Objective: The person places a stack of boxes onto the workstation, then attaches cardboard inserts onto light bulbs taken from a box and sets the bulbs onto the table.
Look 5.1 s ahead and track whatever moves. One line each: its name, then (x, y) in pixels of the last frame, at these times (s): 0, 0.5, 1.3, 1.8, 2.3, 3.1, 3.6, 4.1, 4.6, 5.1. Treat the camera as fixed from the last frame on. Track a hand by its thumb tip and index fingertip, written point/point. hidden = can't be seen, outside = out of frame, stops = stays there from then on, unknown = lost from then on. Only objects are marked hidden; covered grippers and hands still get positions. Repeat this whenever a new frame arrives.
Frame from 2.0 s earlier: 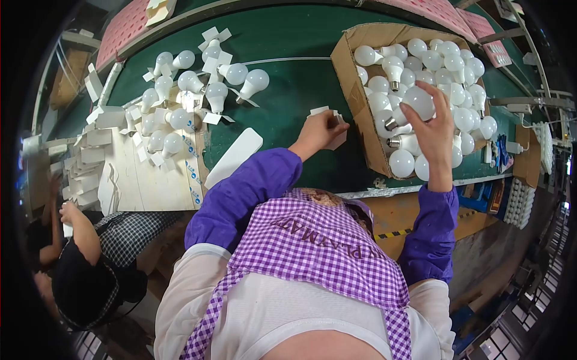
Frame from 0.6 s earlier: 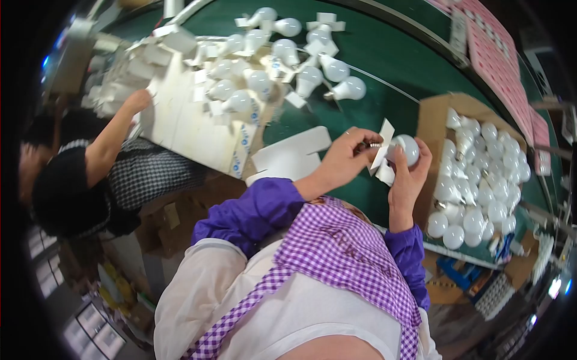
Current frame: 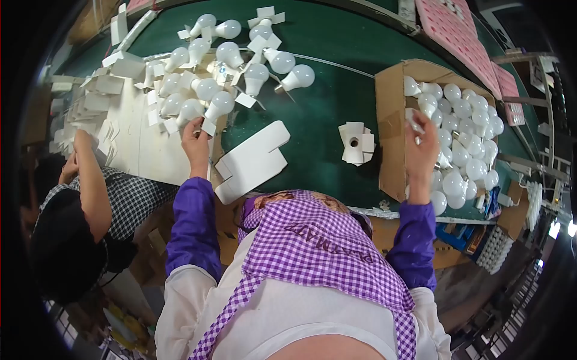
white light bulb: hidden (432, 92) (390, 117) (362, 127) (192, 56) (147, 80) stops
white cardboard insert: (355, 141) (368, 143) (346, 131) (334, 129) (169, 74) (138, 95) stops
white light bulb: hidden hidden hidden hidden hidden hidden (444, 94) (392, 132) (362, 137) (264, 9)
white cardboard insert: hidden hidden hidden hidden hidden (351, 144) (354, 137) (343, 122) (339, 134) (243, 17)
left hand: (205, 127)/(202, 118) (376, 157)/(357, 154) (338, 128)/(336, 132) (322, 121)/(330, 125) (178, 81)/(174, 74) (219, 65)/(214, 58) (375, 143)/(361, 139) (343, 127)/(331, 131) (333, 127)/(338, 124) (239, 20)/(240, 11)
right hand: (407, 123)/(413, 112) (421, 104)/(432, 94) (390, 117)/(412, 105) (357, 126)/(376, 112) (334, 101)/(351, 75) (430, 99)/(430, 83) (440, 107)/(448, 85) (400, 149)/(399, 119) (368, 154)/(366, 119) (348, 106)/(360, 67)

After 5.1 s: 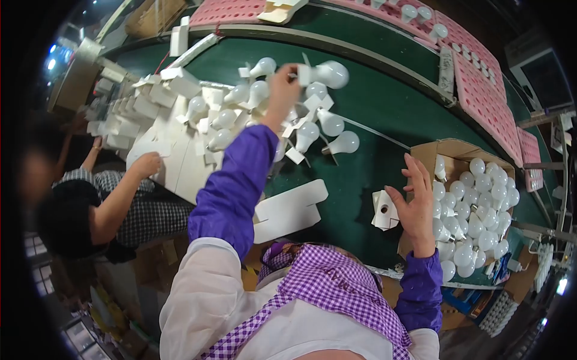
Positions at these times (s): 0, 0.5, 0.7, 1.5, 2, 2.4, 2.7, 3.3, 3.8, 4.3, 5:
white light bulb: (328, 75) (272, 66) (258, 65) stops
white cardboard insert: (304, 74) (256, 75) (243, 76) stops
white light bulb: (440, 168) (440, 168) (436, 165) (447, 197) (416, 193) (424, 187) (410, 183) (264, 45) (229, 65) stops
white cardboard insert: (385, 209) (385, 209) (385, 209) (389, 200) (376, 183) (375, 179) (381, 181) (242, 50) (220, 77) stops
white light bulb: hidden hidden hidden hidden hidden hidden hidden hidden (441, 185) (463, 199) (420, 209)
left hand: (303, 79)/(304, 69) (274, 52)/(276, 49) (326, 48)/(324, 48) (388, 204)/(385, 204) (375, 195)/(380, 188) (374, 186)/(376, 185) (375, 176)/(383, 173) (246, 57)/(244, 50) (209, 61)/(204, 54) (408, 217)/(391, 211) (387, 206)/(390, 207)
right hand: (390, 190)/(407, 156) (453, 179)/(459, 161) (435, 172)/(435, 150) (445, 203)/(462, 187) (414, 199)/(432, 184) (421, 190)/(440, 178) (405, 190)/(425, 175) (438, 189)/(445, 175) (438, 190)/(442, 177) (463, 204)/(472, 190) (416, 217)/(432, 199)

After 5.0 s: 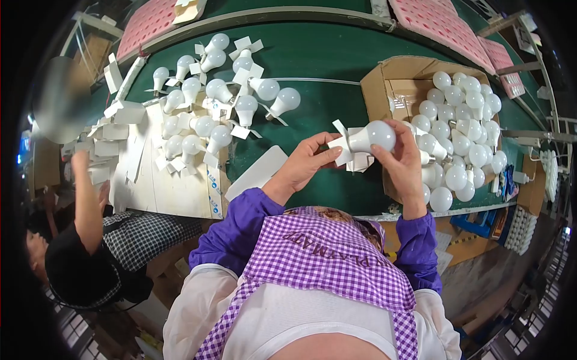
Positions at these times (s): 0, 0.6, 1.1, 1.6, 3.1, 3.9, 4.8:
white light bulb: (372, 137) (266, 93) (146, 116) (142, 117) (142, 117) (142, 117) hidden
white cardboard insert: (342, 145) (235, 106) (136, 130) (138, 135) (138, 135) (138, 135) hidden
white light bulb: hidden hidden hidden (426, 91) (378, 156) (368, 157) (222, 114)
white cardboard insert: hidden (359, 149) (359, 149) (359, 149) (346, 155) (339, 153) (206, 138)
left hand: (336, 146)/(342, 147) (254, 108)/(249, 96) (140, 129)/(138, 126) (324, 127)/(313, 126) (337, 155)/(334, 157) (320, 157)/(326, 145) (199, 137)/(197, 130)
right hand: (374, 148)/(387, 122) (400, 108)/(399, 93) (386, 109)/(384, 94) (434, 96)/(429, 82) (394, 157)/(379, 135) (391, 157)/(368, 138) (402, 125)/(402, 107)

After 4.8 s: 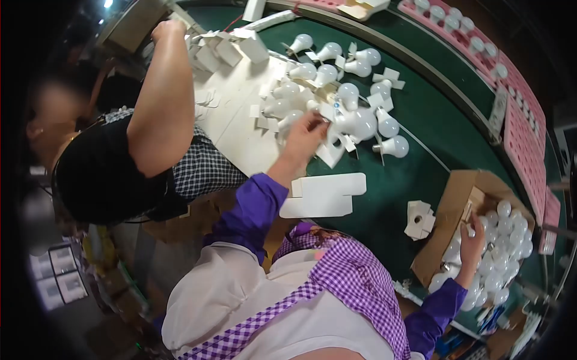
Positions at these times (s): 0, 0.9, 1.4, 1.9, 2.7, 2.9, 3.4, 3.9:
white light bulb: (356, 123) (261, 66) stops
white cardboard insert: (329, 130) (246, 74) stops
white light bulb: hidden (479, 228) (462, 204) (443, 203) (415, 101) stops
white cardboard insert: hidden (219, 60) (423, 170) (412, 186) (400, 90) (400, 93) stops
left hand: (326, 125)/(328, 118) (232, 59)/(228, 57) (423, 172)/(420, 170) (417, 182)/(420, 178) (405, 93)/(407, 89) (400, 86)/(404, 85) (437, 230)/(426, 219) (424, 219)/(417, 218)
right hand: (465, 227)/(473, 214) (474, 229)/(487, 215) (470, 216)/(486, 199) (447, 214)/(464, 197) (494, 237)/(497, 232) (487, 229)/(492, 217) (482, 224)/(482, 217) (488, 218)/(496, 204)

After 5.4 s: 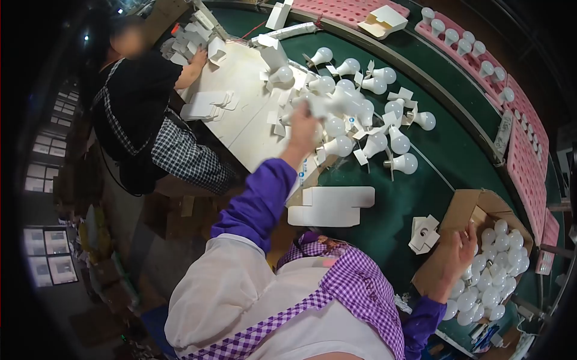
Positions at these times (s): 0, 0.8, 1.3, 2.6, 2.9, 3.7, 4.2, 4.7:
white light bulb: (332, 104) (277, 87) (277, 87) (277, 87) (277, 87) hidden hidden hidden
white cardboard insert: (309, 103) (261, 93) (261, 93) (261, 93) (261, 93) hidden hidden hidden
white light bulb: hidden (467, 260) (480, 265) (416, 184) (306, 98) (285, 61) (331, 68) (331, 68)
white cardboard insert: (424, 234) (424, 234) (430, 233) (393, 177) (282, 105) (270, 57) (283, 59) (310, 62)
white light bulb: hidden hidden hidden hidden hidden (486, 248) (482, 267) (462, 264)
left hand: (321, 116)/(319, 102) (316, 109)/(314, 104) (438, 243)/(426, 232) (392, 182)/(393, 168) (291, 110)/(286, 100) (259, 57)/(261, 51) (440, 248)/(430, 240) (430, 234)/(428, 236)
right hand: (455, 235)/(470, 224) (461, 270)/(473, 252) (471, 269)/(488, 257) (465, 247)/(473, 235) (461, 253)/(465, 241) (478, 250)/(493, 241) (486, 277)/(498, 267) (462, 273)/(478, 263)

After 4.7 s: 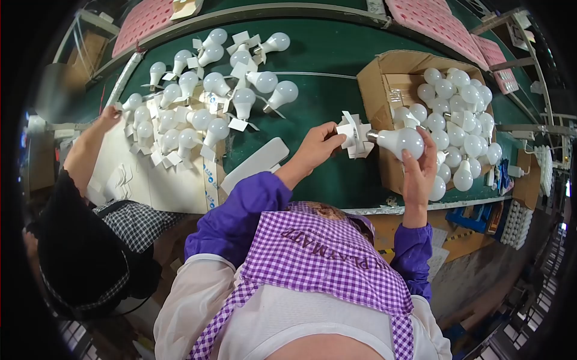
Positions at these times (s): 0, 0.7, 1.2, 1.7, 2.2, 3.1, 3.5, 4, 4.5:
white light bulb: (401, 142) (268, 119) (157, 151) (154, 142) stops
white cardboard insert: (349, 133) (239, 134) (150, 167) (152, 157) stops
white light bulb: hidden hidden hidden (403, 121) (421, 133) (303, 153) (202, 161) (204, 156) (207, 149)
white cardboard insert: hidden hidden (349, 133) (349, 133) (354, 129) (276, 156) (193, 177) (196, 173) (200, 167)
white light bulb: hidden hidden hidden hidden hidden hidden (401, 117) (400, 115) (413, 106)
left hand: (344, 138)/(343, 141) (241, 142)/(236, 124) (148, 165)/(149, 163) (257, 122)/(257, 122) (364, 131)/(353, 131) (279, 161)/(276, 146) (190, 176)/(187, 170) (218, 142)/(206, 140) (366, 130)/(354, 131)
right hand: (405, 152)/(419, 129) (299, 142)/(309, 112) (422, 118)/(427, 109) (401, 139)/(399, 115) (421, 147)/(432, 123) (310, 175)/(306, 138) (424, 137)/(432, 123) (414, 123)/(401, 104) (413, 118)/(413, 95)

